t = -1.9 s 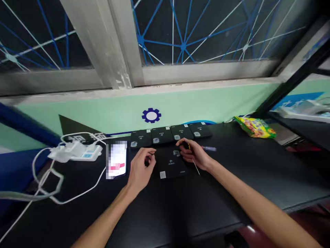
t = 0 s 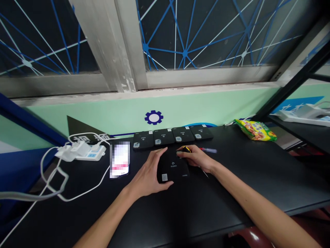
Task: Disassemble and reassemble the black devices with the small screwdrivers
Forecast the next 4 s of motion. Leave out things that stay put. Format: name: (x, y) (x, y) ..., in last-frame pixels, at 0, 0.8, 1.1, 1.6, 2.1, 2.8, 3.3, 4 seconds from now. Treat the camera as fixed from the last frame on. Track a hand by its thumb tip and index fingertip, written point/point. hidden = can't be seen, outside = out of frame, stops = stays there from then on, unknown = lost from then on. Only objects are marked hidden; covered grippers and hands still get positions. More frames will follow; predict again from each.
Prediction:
black set-top box: (173, 166) (161, 166) (167, 163) (170, 166) (170, 167) (172, 173) stops
yellow and black screwdriver: (192, 154) (190, 161) (191, 160) (193, 157) (195, 159) (190, 141) (196, 144) (193, 146)
left hand: (170, 181)/(170, 150) (172, 184)/(155, 141) (172, 179)/(157, 143) (174, 180)/(168, 149) (170, 184)/(167, 152) (171, 191)/(171, 158) (164, 163)/(166, 153) (167, 166)/(167, 159)
right hand: (177, 154)/(177, 154) (177, 155)/(171, 156) (178, 154)/(182, 156) (179, 154)/(184, 154) (181, 149)/(182, 155) (190, 134)/(191, 146) (199, 134)/(201, 148) (195, 138)/(194, 153)

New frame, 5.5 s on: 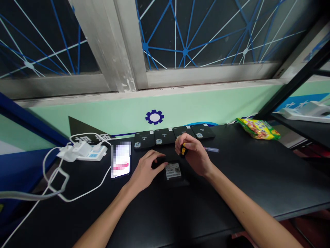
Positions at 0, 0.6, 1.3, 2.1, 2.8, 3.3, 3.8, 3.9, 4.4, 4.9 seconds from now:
left hand: (166, 163)/(166, 158) (170, 168)/(167, 159) stops
right hand: (184, 146)/(183, 147) (185, 143)/(184, 150) (186, 139)/(183, 151) (180, 141)/(179, 153) (185, 135)/(182, 152) (185, 135)/(180, 148) (185, 139)/(183, 153) (184, 138)/(180, 150) (186, 140)/(186, 148) (186, 140)/(185, 149)

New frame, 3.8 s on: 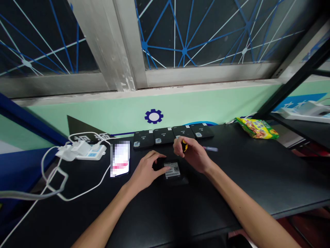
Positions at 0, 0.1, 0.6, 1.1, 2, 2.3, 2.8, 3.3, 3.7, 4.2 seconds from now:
right hand: (184, 138)/(182, 152) (183, 137)/(179, 149) (185, 139)/(184, 148) (185, 139)/(184, 149) (187, 137)/(181, 150) (184, 137)/(183, 151) (186, 139)/(184, 150) (186, 136)/(186, 148) (187, 139)/(185, 143) (188, 135)/(182, 143)

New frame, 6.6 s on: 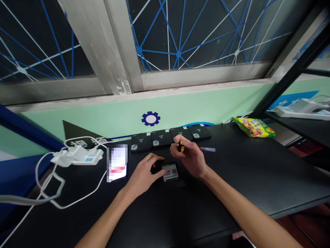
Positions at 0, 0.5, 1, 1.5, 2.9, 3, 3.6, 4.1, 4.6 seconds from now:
left hand: (167, 169)/(166, 161) (166, 170)/(166, 161) (166, 170)/(165, 161) (168, 169)/(169, 164) (150, 155)/(156, 156) (149, 155)/(154, 157) (151, 155)/(155, 152) (151, 155)/(152, 155) (150, 156)/(153, 156)
right hand: (182, 140)/(179, 146) (181, 141)/(179, 146) (185, 136)/(182, 147) (190, 135)/(191, 150) (186, 138)/(187, 150) stops

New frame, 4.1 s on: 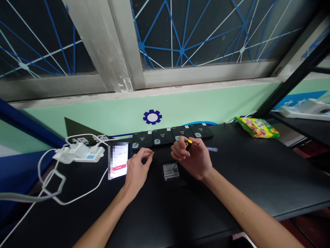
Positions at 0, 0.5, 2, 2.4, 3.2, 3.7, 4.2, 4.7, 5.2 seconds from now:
black set-top box: (171, 172) (171, 172) (179, 183) (178, 184) (179, 183) (178, 183) (178, 180) (179, 178) (180, 177)
yellow and black screwdriver: (187, 146) (187, 146) (178, 153) (176, 155) (170, 158) (171, 157) (174, 156) stops
left hand: (153, 154)/(154, 154) (151, 154)/(154, 155) (180, 184)/(171, 171) (179, 179)/(168, 173) (178, 180)/(167, 173) (183, 202)/(172, 172) (183, 198)/(172, 169) stops
right hand: (188, 138)/(189, 150) (188, 137)/(189, 149) (179, 145)/(176, 159) (176, 152)/(174, 160) (171, 151)/(169, 156) (173, 150)/(166, 159) (175, 144)/(170, 157) (177, 144)/(166, 155) (177, 144)/(168, 159)

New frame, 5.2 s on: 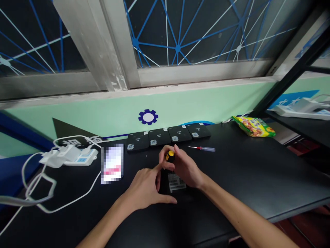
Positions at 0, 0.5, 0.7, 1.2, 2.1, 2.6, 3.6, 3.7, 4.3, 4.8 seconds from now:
left hand: (178, 204)/(169, 172) (169, 179)/(166, 170) stops
right hand: (173, 146)/(164, 162) (174, 146)/(165, 163) (171, 151)/(168, 157) (170, 148)/(166, 158) (171, 153)/(167, 157) (170, 156)/(165, 162) (175, 152)/(169, 162) (173, 148)/(166, 169) (173, 145)/(162, 167) (177, 142)/(168, 164)

